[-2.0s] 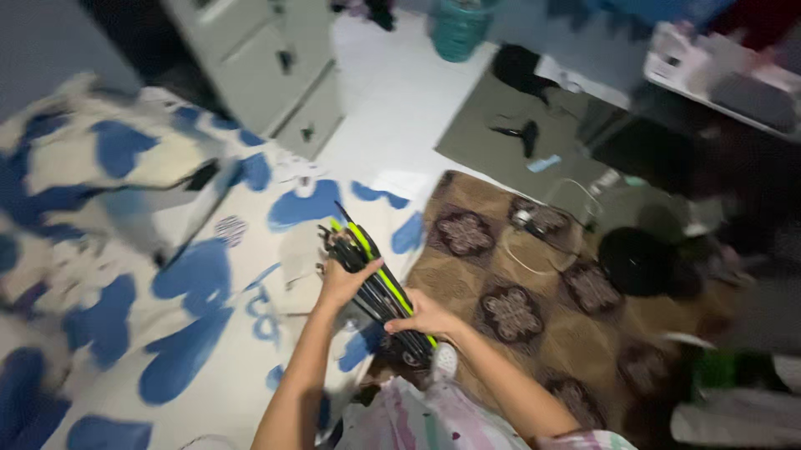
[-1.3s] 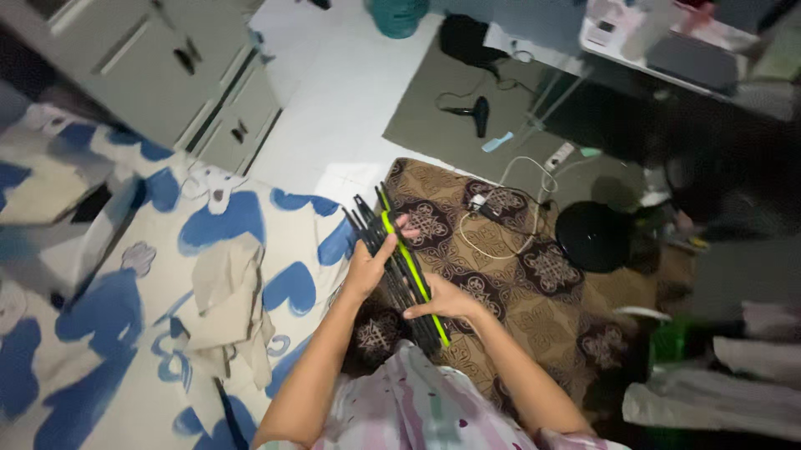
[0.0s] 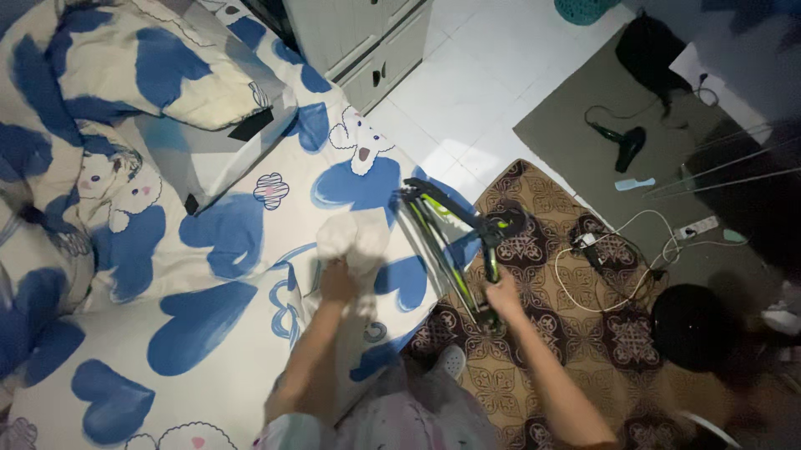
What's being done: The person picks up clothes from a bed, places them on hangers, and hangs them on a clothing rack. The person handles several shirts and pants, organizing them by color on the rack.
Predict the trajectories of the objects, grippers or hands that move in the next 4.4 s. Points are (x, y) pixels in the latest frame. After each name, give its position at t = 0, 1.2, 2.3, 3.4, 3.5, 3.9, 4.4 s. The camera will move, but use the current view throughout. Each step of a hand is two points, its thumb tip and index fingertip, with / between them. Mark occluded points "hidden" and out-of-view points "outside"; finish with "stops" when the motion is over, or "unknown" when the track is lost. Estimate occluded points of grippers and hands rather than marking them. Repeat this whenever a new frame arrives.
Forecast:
bunch of black and green hangers: (453, 244) (417, 293) hidden hidden hidden hidden hidden
beige garment: (348, 269) (371, 175) outside outside outside outside outside
left hand: (355, 271)/(340, 248) (379, 233)/(385, 224) outside outside outside outside outside
right hand: (481, 281)/(487, 268) (474, 260)/(453, 251) outside outside outside outside outside

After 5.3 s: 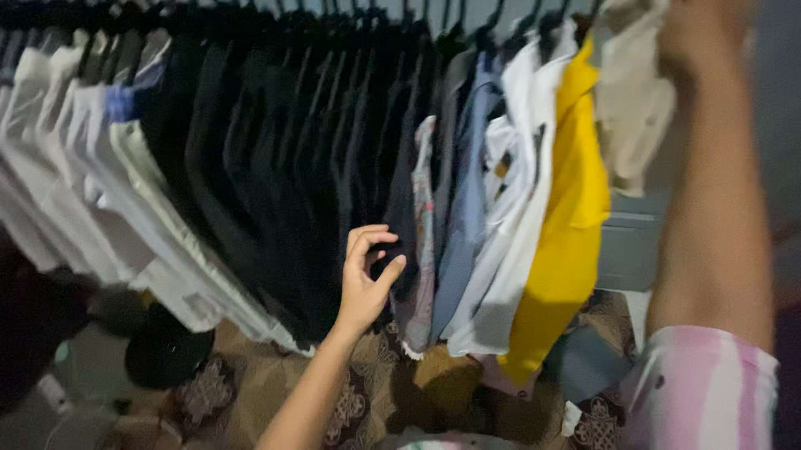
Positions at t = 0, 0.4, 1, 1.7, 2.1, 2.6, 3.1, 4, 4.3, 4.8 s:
beige garment: (636, 94) (624, 121) hidden hidden hidden hidden hidden hidden hidden hidden
floral garment with white lace hem: (421, 244) (421, 244) (435, 228) (457, 219) (450, 215) (446, 287) (446, 287) (446, 287) hidden hidden
white elastic-waist pants: (163, 225) (163, 225) (163, 225) (163, 225) (163, 225) (163, 225) (163, 225) (163, 225) (158, 230) (179, 224)
left hand: (404, 261)/(394, 244) (357, 262)/(333, 247) (329, 353)/(324, 349) (332, 306)/(311, 303) (333, 312)/(321, 314) (306, 336)/(284, 326) (248, 380)/(232, 371) (85, 327)/(77, 317) (117, 233)/(113, 212) (124, 214)/(85, 193)

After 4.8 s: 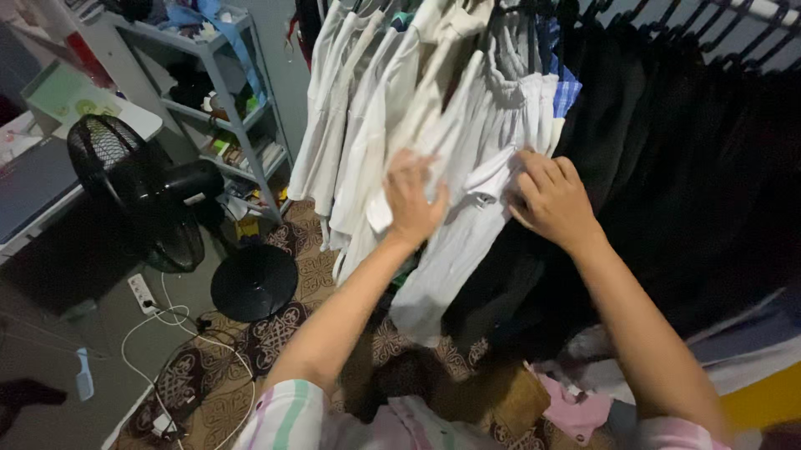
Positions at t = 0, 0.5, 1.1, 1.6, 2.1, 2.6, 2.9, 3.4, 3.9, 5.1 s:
white elastic-waist pants: (469, 206) (485, 196) (481, 200) (473, 195) (465, 194) (461, 205) (457, 206) (463, 196) (461, 191) (443, 215)
left hand: (445, 185)/(430, 157) (476, 183)/(477, 180) (476, 190)/(474, 176) (462, 179)/(467, 173) (457, 195)/(459, 173) (443, 197)/(446, 169) (450, 201)/(451, 173) (434, 194)/(430, 177) (447, 243)/(447, 233) (376, 331)/(374, 315)
right hand: (513, 201)/(521, 179) (515, 207)/(505, 176) (504, 198)/(500, 178) (487, 205)/(497, 178) (479, 207)/(482, 189) (475, 194)/(478, 185) (472, 204)/(475, 197) (452, 217)/(456, 207) (454, 238)/(448, 201) (515, 361)/(538, 327)

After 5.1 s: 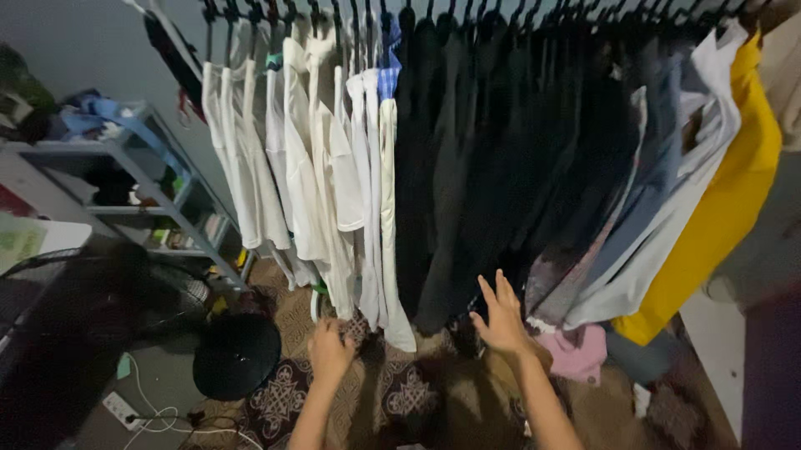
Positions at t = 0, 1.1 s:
left hand: (347, 339)/(341, 324) outside/(589, 408)
right hand: (474, 315)/(481, 276) (670, 434)/(701, 363)

